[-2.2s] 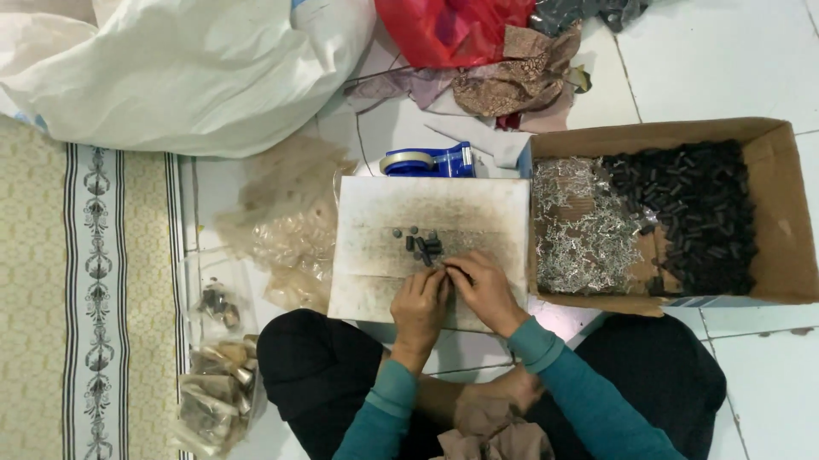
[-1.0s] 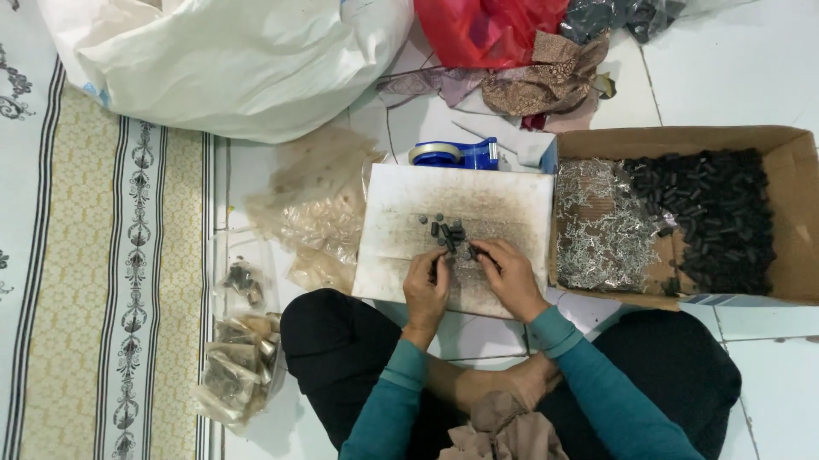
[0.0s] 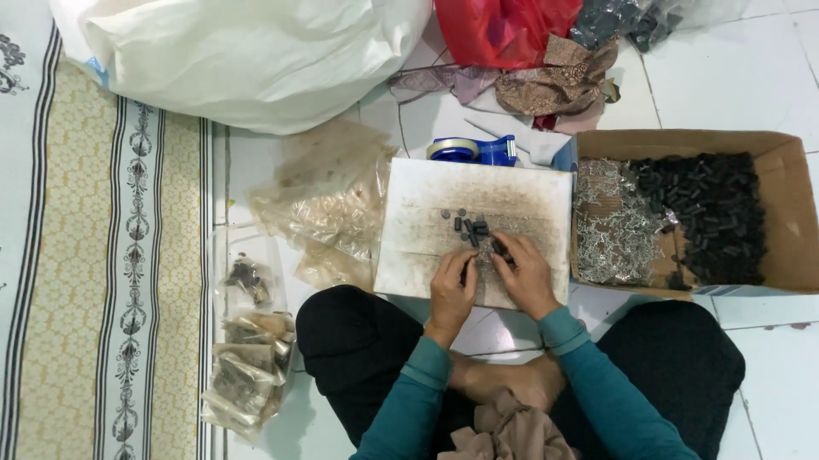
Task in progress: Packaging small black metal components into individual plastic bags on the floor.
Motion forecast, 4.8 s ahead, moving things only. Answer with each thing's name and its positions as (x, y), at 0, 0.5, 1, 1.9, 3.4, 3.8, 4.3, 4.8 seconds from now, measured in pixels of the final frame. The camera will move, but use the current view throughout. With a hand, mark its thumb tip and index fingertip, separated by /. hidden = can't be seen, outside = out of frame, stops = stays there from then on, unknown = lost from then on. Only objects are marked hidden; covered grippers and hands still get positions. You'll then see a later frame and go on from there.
left hand: (471, 260)/(479, 253) (474, 260)/(480, 254) (475, 261)/(481, 253) (646, 252)/(657, 248) (653, 254)/(648, 235) (630, 253)/(632, 240) (643, 256)/(659, 238) (458, 268)/(465, 253)
right hand: (491, 256)/(494, 233) (487, 249)/(491, 229) (489, 249)/(494, 228) (684, 233)/(686, 224) (659, 242)/(661, 239) (662, 244)/(669, 242) (665, 232)/(672, 228) (484, 261)/(483, 251)

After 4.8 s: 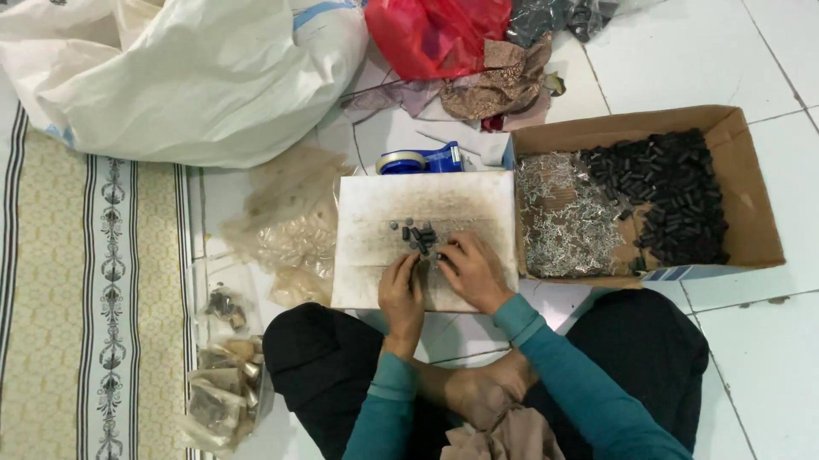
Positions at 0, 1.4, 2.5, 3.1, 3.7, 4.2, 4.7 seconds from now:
left hand: (413, 267)/(417, 252) (592, 249)/(602, 244) (477, 255)/(478, 247) (424, 266)/(427, 252) (622, 265)/(636, 258) (617, 261)/(623, 254) (625, 235)/(626, 227)
right hand: (440, 258)/(438, 249) (636, 216)/(637, 223) (489, 254)/(488, 244) (478, 243)/(471, 234) (659, 239)/(654, 234) (651, 245)/(647, 252) (628, 242)/(628, 235)

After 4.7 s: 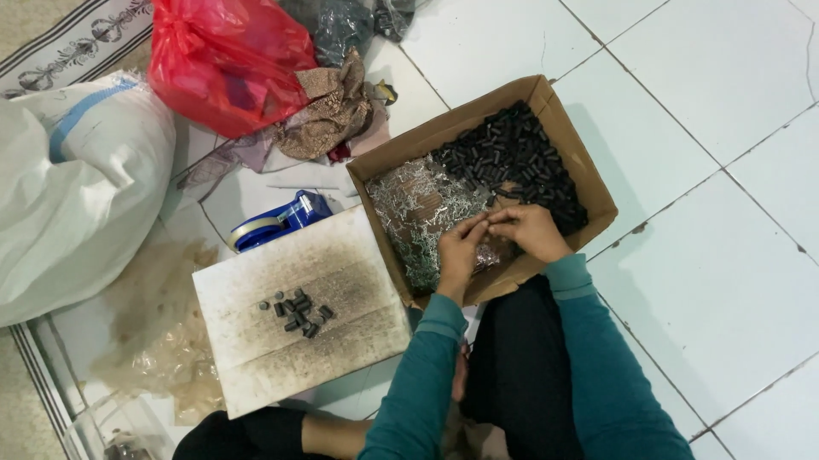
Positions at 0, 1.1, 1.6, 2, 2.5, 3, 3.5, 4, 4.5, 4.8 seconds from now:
bunch of small black cylindrical components: (298, 312) (298, 312) (298, 312) (298, 312) (298, 312) (298, 312) (298, 312) (302, 320) (278, 326) (277, 329)
left hand: (486, 225)/(485, 215) (295, 319)/(287, 313) (472, 248)/(480, 237) (496, 251)/(503, 244) (495, 251)/(498, 245) (491, 240)/(500, 231) (280, 319)/(278, 301) (288, 309)/(287, 288) (252, 347)/(238, 323) (257, 348)/(243, 328)
right hand: (492, 229)/(492, 221) (351, 289)/(336, 282) (539, 215)/(526, 207) (524, 219)/(529, 217) (518, 208)/(521, 217) (500, 210)/(507, 199) (369, 301)/(366, 286) (320, 327)/(317, 309) (310, 312)/(304, 291) (313, 304)/(305, 287)

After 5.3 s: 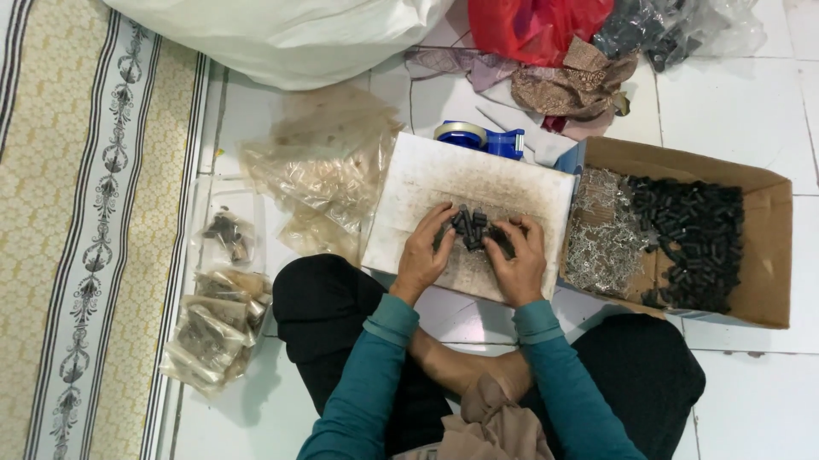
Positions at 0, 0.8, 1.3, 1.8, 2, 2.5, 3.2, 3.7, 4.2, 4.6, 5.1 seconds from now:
small clear plastic bag: hidden hidden hidden hidden hidden hidden hidden hidden (332, 188) (391, 245) (391, 265)
left hand: (453, 229)/(458, 208) (451, 228)/(455, 210) (432, 217)/(444, 203) (438, 221)/(450, 210) (432, 227)/(443, 218) (305, 232)/(312, 216) (314, 228)/(322, 217) (323, 227)/(331, 215) (299, 221)/(338, 213) (352, 234)/(362, 228) (363, 280)/(331, 252)
right hand: (484, 239)/(494, 223) (475, 239)/(482, 220) (467, 248)/(470, 220) (463, 256)/(465, 225) (466, 249)/(469, 224) (361, 171)/(357, 157) (369, 129)/(375, 130) (356, 191)/(349, 175) (370, 216)/(364, 217) (443, 291)/(439, 283) (429, 292)/(435, 298)

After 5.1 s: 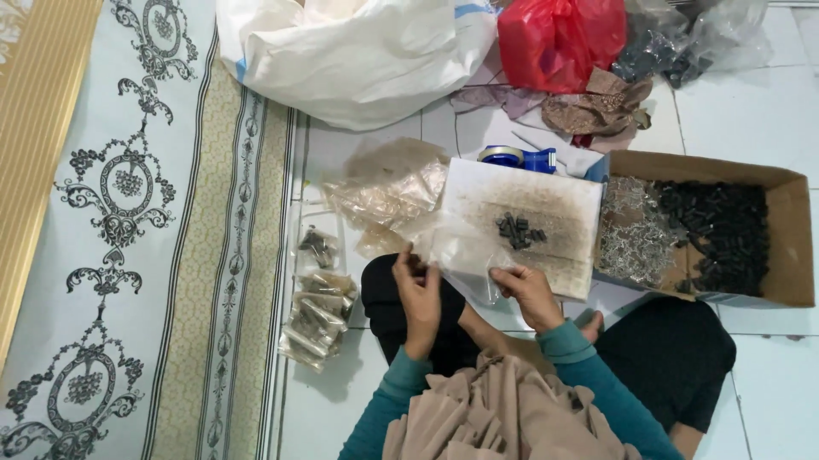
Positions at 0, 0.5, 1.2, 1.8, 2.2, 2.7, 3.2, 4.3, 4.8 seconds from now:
small clear plastic bag: (458, 252) (480, 277) (480, 260) (455, 242) (495, 243) (496, 245) (454, 225) (502, 239) (486, 232)
left hand: (438, 263)/(410, 244) (474, 299)/(475, 256) (455, 274)/(470, 247) (473, 252)/(477, 225) (484, 237)/(486, 225) (487, 233)/(491, 224) (439, 216)/(443, 201) (491, 219)/(497, 206) (472, 210)/(479, 199)
right hand: (490, 273)/(495, 278) (474, 279)/(489, 291) (507, 256)/(505, 257) (534, 237)/(530, 229) (540, 242)/(535, 223) (517, 243)/(514, 223) (526, 236)/(528, 225) (545, 233)/(543, 227) (542, 203)/(540, 197)

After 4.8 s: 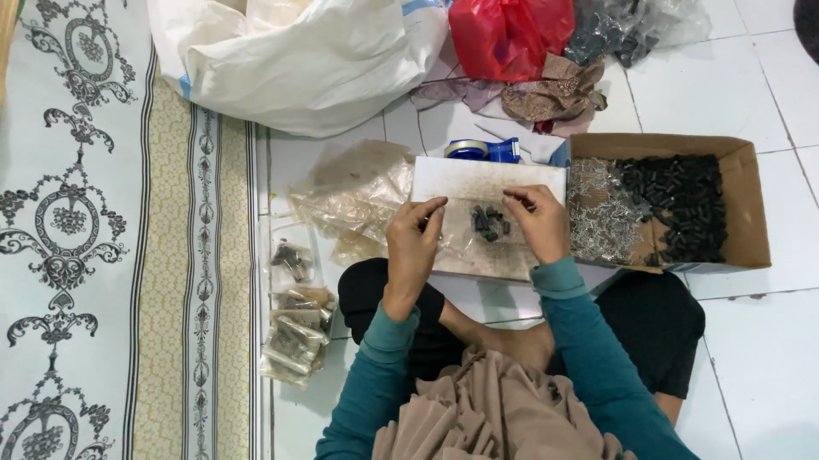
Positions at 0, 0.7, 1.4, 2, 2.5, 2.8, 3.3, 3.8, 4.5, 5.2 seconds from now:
small clear plastic bag: (456, 231) (451, 228) (455, 218) (453, 209) (466, 217) (466, 219) (432, 204) (433, 210) (437, 213) (448, 221)
bunch of small black cylindrical components: (490, 222) (490, 222) (490, 222) (483, 223) (500, 223) (482, 200) (486, 234) stops
left hand: (439, 211)/(445, 199) (436, 214)/(441, 201) (436, 204)/(440, 187) (441, 218)/(457, 209) (447, 220)/(461, 196) (454, 219)/(465, 192) (419, 211)/(425, 179) (421, 220)/(425, 191) (423, 222)/(430, 195) (438, 219)/(442, 190)
right hand: (510, 197)/(508, 191) (505, 222)/(506, 211) (489, 191)/(485, 180) (476, 232)/(477, 214) (499, 212)/(506, 202) (483, 210)/(486, 192) (480, 213)/(490, 198) (485, 211)/(481, 204) (488, 216)/(490, 209) (455, 207)/(456, 185)

